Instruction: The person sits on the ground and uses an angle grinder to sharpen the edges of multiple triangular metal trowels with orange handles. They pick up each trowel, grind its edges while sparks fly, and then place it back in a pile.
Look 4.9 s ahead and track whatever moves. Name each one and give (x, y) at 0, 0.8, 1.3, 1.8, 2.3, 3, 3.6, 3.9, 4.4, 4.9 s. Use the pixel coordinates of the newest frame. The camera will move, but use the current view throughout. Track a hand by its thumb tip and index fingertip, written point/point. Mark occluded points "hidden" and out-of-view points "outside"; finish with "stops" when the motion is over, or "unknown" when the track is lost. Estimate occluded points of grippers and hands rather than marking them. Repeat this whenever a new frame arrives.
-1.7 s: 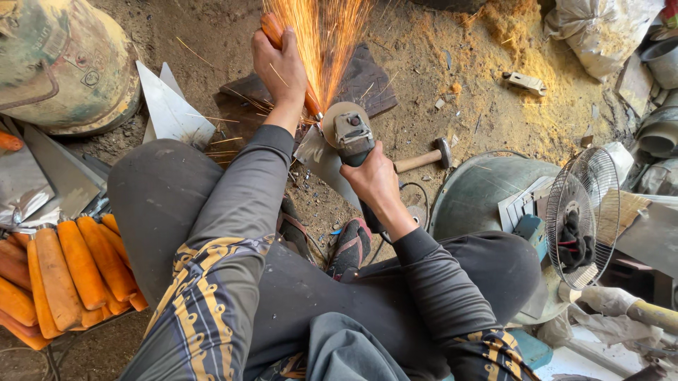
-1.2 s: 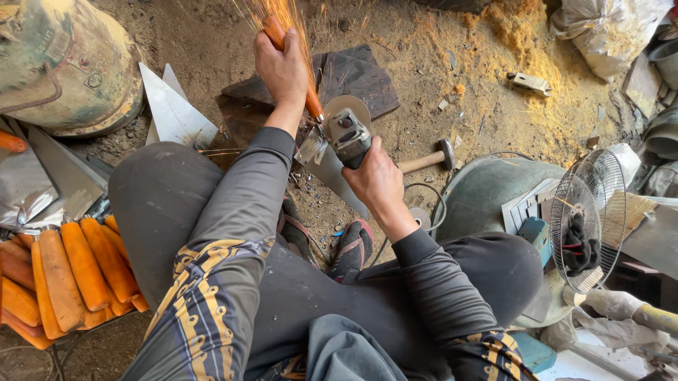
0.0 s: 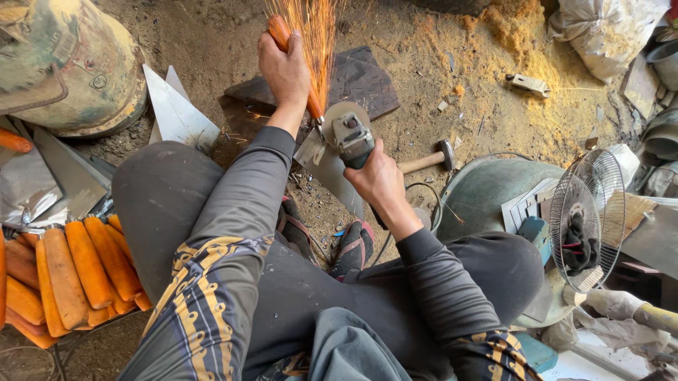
angle grinder: (355, 145) (360, 141) (363, 139) (423, 131) (368, 154) (374, 140) (430, 157) (417, 166) (404, 164) (405, 162)
orange-handled triangular trowel: (319, 122) (323, 126) (328, 130) (329, 140) (333, 127) (342, 144) outside (7, 265) outside outside
left hand: (294, 32)/(286, 43) (286, 45)/(279, 25) (306, 76)/(283, 64) (285, 170)/(270, 154) (344, 167)/(327, 161) (339, 184)/(328, 176) (25, 373)/outside (35, 298)/(15, 292) outside (38, 246)/(5, 247)
right hand: (348, 169)/(373, 148) (355, 165)/(380, 146) (356, 165)/(381, 145) (405, 150)/(435, 142) (360, 178)/(388, 160) (365, 168)/(390, 150) (411, 165)/(423, 144) (399, 175)/(407, 158) (386, 176)/(394, 161) (387, 174)/(394, 161)

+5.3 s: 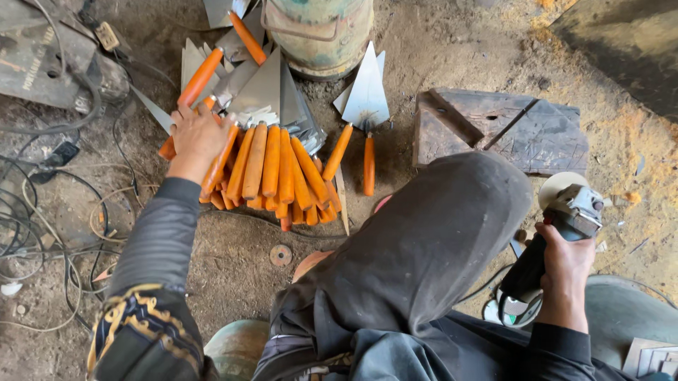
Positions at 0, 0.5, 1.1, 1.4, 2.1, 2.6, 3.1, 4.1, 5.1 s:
angle grinder: (566, 222) (569, 220) (564, 215) (560, 214) (581, 203) (591, 197) (599, 200) (641, 229) (545, 189)
orange-handled triangular trowel: (215, 101) (206, 118) (202, 88) (197, 95) (205, 103) stops
orange-handled triangular trowel: (368, 122) (368, 122) (368, 122) (368, 122) (368, 122) (368, 122) (369, 118) (508, 152) (503, 162)
trowel with reddish-orange handle: (218, 52) (217, 27) stops
left hand: (232, 117)/(202, 107) (220, 133)/(203, 131) (202, 110)/(185, 99) (202, 117)/(183, 109) (248, 128)/(241, 126) (241, 111)/(216, 107) (381, 157)/(364, 153) (500, 195)/(489, 186) (504, 203)/(492, 194)
right hand: (540, 224)/(554, 216) (543, 222)/(562, 213) (537, 221)/(553, 211) (535, 217)/(554, 209) (551, 205)/(577, 194) (560, 203)/(579, 190) (563, 206)/(585, 196) (609, 222)/(651, 216) (528, 204)/(562, 201)

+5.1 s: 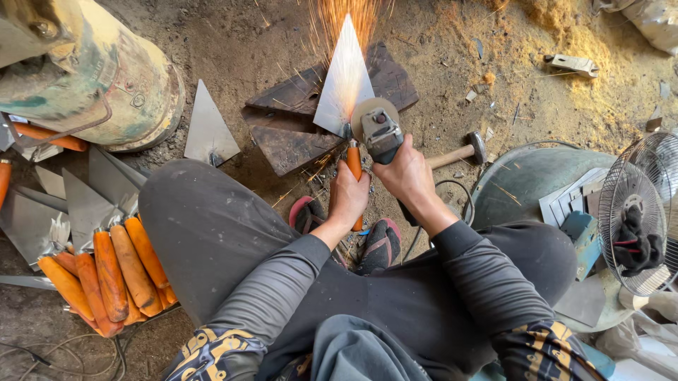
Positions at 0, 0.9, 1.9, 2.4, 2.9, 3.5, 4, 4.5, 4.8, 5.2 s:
angle grinder: (382, 142) (386, 129) (391, 143) (386, 150) (385, 147) (392, 134) (398, 135) (382, 147) (383, 134) (382, 133)
right hand: (378, 164)/(403, 142) (380, 153)/(405, 135) (383, 167)/(408, 150) (383, 172)/(408, 151) (380, 172)/(406, 153) (384, 158)/(409, 139) (392, 156)/(415, 139) (380, 168)/(405, 149) (378, 158)/(405, 138) (381, 157)/(405, 140)

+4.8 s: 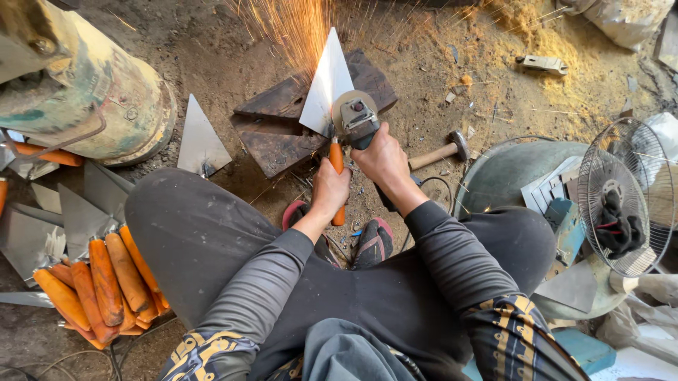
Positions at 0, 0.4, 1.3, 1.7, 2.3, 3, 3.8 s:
angle grinder: (360, 129) (360, 129) (363, 141) (364, 145) (357, 135) (353, 130) (354, 123)
right hand: (357, 151)/(381, 132) (360, 151)/(382, 134) (355, 163)/(380, 144) (355, 165)/(381, 147) (353, 160)/(378, 143) (346, 152)/(372, 134) (348, 148)/(371, 129)

